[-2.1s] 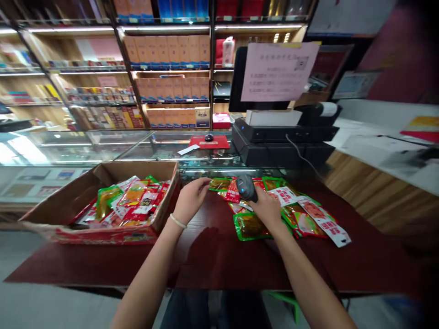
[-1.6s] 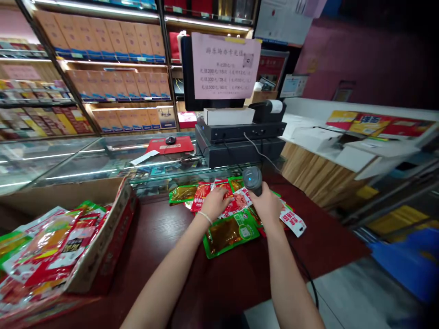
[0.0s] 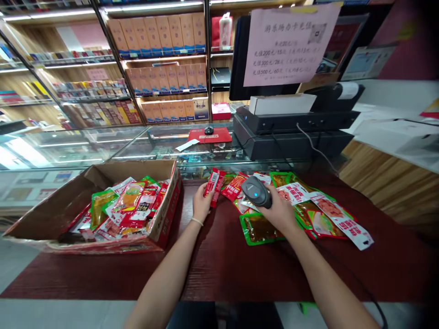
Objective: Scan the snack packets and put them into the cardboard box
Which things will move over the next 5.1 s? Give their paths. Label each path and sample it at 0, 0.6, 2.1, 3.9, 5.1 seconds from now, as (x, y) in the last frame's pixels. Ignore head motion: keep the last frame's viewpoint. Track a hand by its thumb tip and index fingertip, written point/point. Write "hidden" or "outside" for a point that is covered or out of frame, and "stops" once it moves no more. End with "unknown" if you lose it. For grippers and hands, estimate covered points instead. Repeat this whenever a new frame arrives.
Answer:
gray handheld barcode scanner: (256, 192) (244, 205) (243, 190) (253, 195) (254, 196)
red snack packet: (213, 186) (215, 186) (148, 201) stops
large green snack packet: (261, 228) (261, 228) (261, 228) (215, 195) (218, 188)
left hand: (215, 191)/(212, 184) (212, 191)/(213, 186) (194, 200)/(198, 188) (206, 180)/(220, 185) (210, 182)/(213, 181)
right hand: (257, 203)/(262, 188) (250, 214)/(249, 201) (249, 202)/(250, 189) (259, 203)/(260, 194) (257, 204)/(259, 193)

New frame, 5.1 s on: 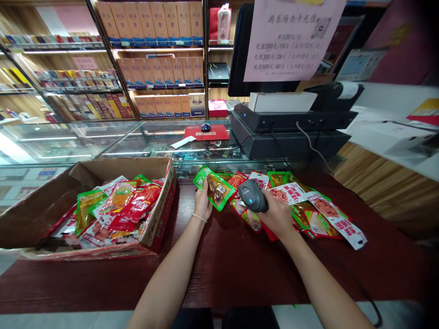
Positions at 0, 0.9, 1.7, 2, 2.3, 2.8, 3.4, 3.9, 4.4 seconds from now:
gray handheld barcode scanner: (252, 196) (247, 201) (229, 197) (229, 196) (250, 184) (262, 179) (255, 189) (244, 199) (243, 200)
large green snack packet: (215, 187) (209, 180) (145, 175) (124, 198) stops
small red snack packet: (237, 181) (237, 181) (237, 181) (237, 181) (237, 181) (239, 182) (215, 185) (219, 181) (219, 182)
left hand: (208, 181)/(210, 180) (212, 185)/(210, 186) (132, 191)/(138, 173) (159, 199)/(161, 188) (213, 192)/(213, 186) (241, 191)/(235, 183) (209, 182)/(215, 182) (217, 191)/(216, 184) (217, 191)/(217, 185)
right hand: (256, 205)/(258, 193) (253, 211)/(253, 197) (234, 206)/(235, 193) (236, 206)/(236, 193) (254, 195)/(259, 185) (267, 193)/(270, 186) (258, 199)/(262, 187) (248, 207)/(253, 189) (248, 208)/(249, 196)

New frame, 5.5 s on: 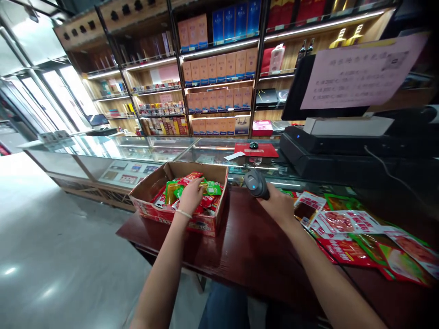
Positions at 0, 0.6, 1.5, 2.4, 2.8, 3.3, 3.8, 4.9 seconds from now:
gray handheld barcode scanner: (256, 184) (306, 191) (313, 196) (309, 199) (301, 201) (296, 205) (298, 202) (272, 190)
green snack packet: (270, 192) (270, 192) (263, 200) (256, 191) (252, 188) (253, 190) (253, 188) (188, 188)
left hand: (203, 187)/(206, 179) (270, 191)/(274, 187) (260, 203)/(259, 200) (265, 194)/(259, 187) (263, 189)/(257, 185) (261, 189)/(260, 189) (265, 187)/(262, 189) (218, 177)/(218, 172)
right hand: (258, 194)/(263, 188) (306, 202)/(314, 197) (315, 210)/(322, 203) (311, 209)/(318, 203) (308, 213)/(309, 203) (301, 214)/(303, 206) (303, 212)/(305, 205) (272, 200)/(278, 194)

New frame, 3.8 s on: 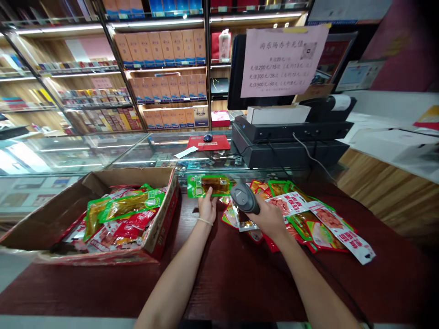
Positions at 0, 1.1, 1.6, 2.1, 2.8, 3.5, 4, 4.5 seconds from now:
gray handheld barcode scanner: (244, 198) (216, 192) (266, 187) (266, 190) (247, 205) (246, 203) (245, 201) (228, 195)
green snack packet: (209, 186) (127, 203) (127, 203) (127, 203) (127, 203) (127, 203) (127, 203) hidden
long white snack packet: (245, 218) hidden (245, 212) (241, 207) (206, 187) (208, 186) (166, 165) (132, 204)
left hand: (213, 187)/(211, 189) (138, 194)/(139, 186) (240, 204)/(237, 200) (242, 209)/(237, 204) (211, 193)/(207, 195) (211, 192)/(207, 188) (159, 182)/(163, 169) (152, 203)/(159, 194)
right hand: (248, 209)/(250, 199) (216, 204)/(222, 195) (265, 199)/(272, 194) (267, 201)/(273, 194) (253, 215)/(253, 199) (253, 214)/(252, 202) (246, 213)/(250, 201) (232, 208)/(235, 196)

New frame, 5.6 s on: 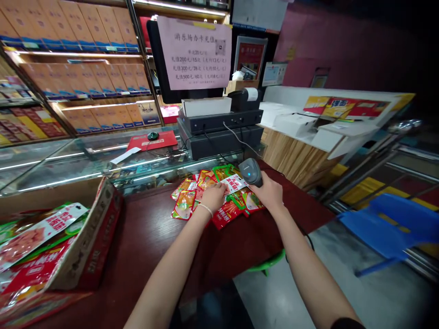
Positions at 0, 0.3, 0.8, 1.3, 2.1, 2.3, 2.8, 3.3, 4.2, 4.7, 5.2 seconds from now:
gray handheld barcode scanner: (250, 172) (233, 167) (190, 191) (186, 203) (181, 182) (151, 193) (162, 199) (279, 191) (266, 183) (197, 176) (191, 192)
long white snack packet: (231, 185) (200, 181) (148, 187) (148, 189) (139, 173) (46, 194) (34, 232) stops
long white snack packet: (261, 195) (261, 195) (261, 195) (261, 195) (261, 195) (261, 195) (261, 195) (261, 195) (231, 183) (163, 184) (162, 187)
left hand: (225, 197)/(228, 189) (198, 185)/(200, 181) (149, 194)/(148, 193) (149, 194)/(148, 194) (115, 198)/(122, 192) outside (71, 236)/(85, 219) (241, 202)/(246, 196) (229, 187)/(232, 177) (146, 190)/(150, 186) (143, 192)/(148, 189)
right hand: (249, 183)/(256, 177) (232, 178)/(239, 173) (195, 201)/(195, 184) (193, 210)/(191, 199) (180, 195)/(186, 184) (152, 205)/(158, 192) (167, 212)/(172, 197) (279, 202)/(284, 195) (267, 194)/(272, 187) (197, 187)/(204, 174) (194, 201)/(197, 189)

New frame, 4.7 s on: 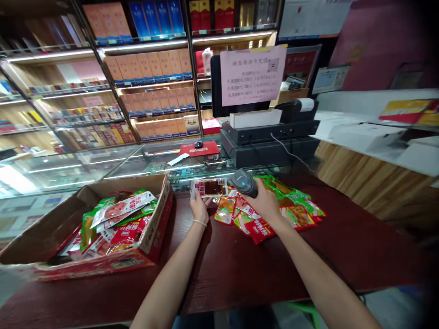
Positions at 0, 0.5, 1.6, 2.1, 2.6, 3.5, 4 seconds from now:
gray handheld barcode scanner: (244, 184) (235, 200) (201, 190) (233, 184) (245, 186) (233, 200) (231, 204)
long white snack packet: (209, 187) (206, 191) (126, 205) (122, 206) stops
small orange snack packet: (225, 209) (225, 209) (225, 209) (225, 209) (228, 208) (203, 192) (202, 193)
left hand: (197, 191)/(198, 188) (193, 192)/(195, 190) (135, 211)/(136, 193) (206, 202)/(208, 196) (235, 218)/(223, 202) (205, 198)/(200, 191) (204, 198)/(200, 192)
right hand: (244, 195)/(250, 183) (238, 209)/(240, 198) (204, 202)/(208, 195) (235, 196)/(241, 189) (246, 197)/(252, 189) (236, 208)/(240, 190) (236, 212)/(235, 197)

